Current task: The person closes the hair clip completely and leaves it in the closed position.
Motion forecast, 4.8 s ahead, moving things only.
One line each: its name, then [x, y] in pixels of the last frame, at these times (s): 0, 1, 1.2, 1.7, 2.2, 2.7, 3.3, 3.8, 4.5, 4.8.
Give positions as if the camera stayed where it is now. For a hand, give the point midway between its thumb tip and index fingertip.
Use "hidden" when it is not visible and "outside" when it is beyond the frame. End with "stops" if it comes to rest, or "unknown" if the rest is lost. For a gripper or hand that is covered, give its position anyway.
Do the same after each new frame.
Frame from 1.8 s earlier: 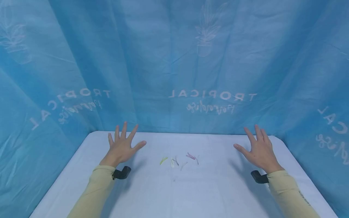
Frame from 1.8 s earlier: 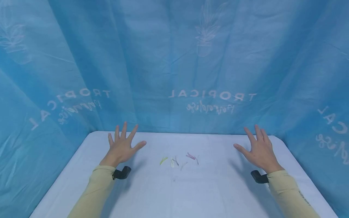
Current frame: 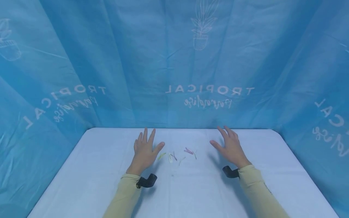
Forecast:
left hand: [159, 137] [190, 149] [194, 154] [196, 158] [197, 158] [197, 158] [196, 156] [195, 152] [193, 150] [193, 150]
right hand: [216, 134] [204, 144] [202, 147] stops

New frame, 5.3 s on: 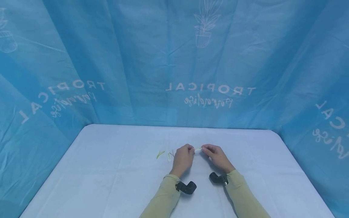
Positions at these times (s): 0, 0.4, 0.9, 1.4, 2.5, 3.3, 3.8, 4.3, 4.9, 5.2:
cream snap hair clip: [198, 148] [198, 150] [199, 149] [200, 149] [205, 151] [209, 152] [210, 152] [209, 153] hidden hidden
left hand: [194, 150] [196, 150] [197, 150] [199, 150] [206, 153] [211, 156] [211, 157] [211, 157] [199, 152] [189, 152]
right hand: [202, 148] [203, 149] [204, 148] [204, 146] [206, 147] [209, 149] [211, 149] [211, 148] [208, 144] [201, 144]

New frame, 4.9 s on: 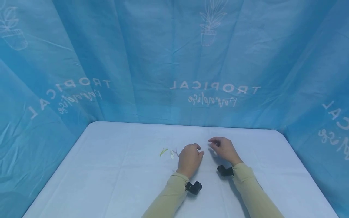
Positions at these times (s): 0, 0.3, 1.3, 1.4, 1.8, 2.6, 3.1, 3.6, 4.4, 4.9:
left hand: [203, 151] [192, 151] [194, 153] [194, 153] [193, 152] [191, 153] [191, 152] [189, 151] [191, 148] [191, 147]
right hand: [211, 143] [205, 142] [191, 144] [191, 144] [191, 144] [194, 144] [195, 143] [197, 144] [198, 146] [197, 147]

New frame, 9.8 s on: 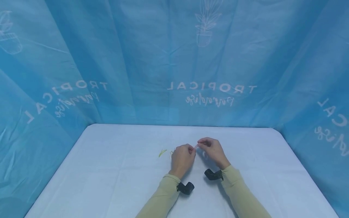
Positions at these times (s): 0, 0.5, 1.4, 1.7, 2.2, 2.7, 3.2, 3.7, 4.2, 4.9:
pink snap hair clip: [196, 147] [198, 148] [204, 149] [205, 149] stops
left hand: [195, 150] [197, 152] [204, 152] [206, 153] [207, 155] [207, 155] [204, 154] [187, 152] [176, 154] [178, 161]
right hand: [199, 143] [199, 143] [204, 143] [206, 144] [207, 146] [208, 146] [207, 144] [201, 145] [190, 147] [184, 150]

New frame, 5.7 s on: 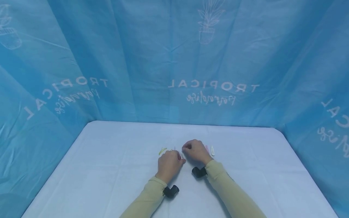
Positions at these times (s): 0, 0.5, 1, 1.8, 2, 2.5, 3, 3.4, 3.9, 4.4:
pale yellow snap hair clip: [182, 155] [182, 154] [183, 154] [185, 151] [185, 150] [184, 147] [182, 145] [184, 144] stops
left hand: [183, 161] [183, 160] [184, 159] [185, 156] [185, 155] [183, 150] [181, 148] [181, 146] stops
right hand: [183, 149] [184, 150] [183, 149] [186, 146] [187, 144] stops

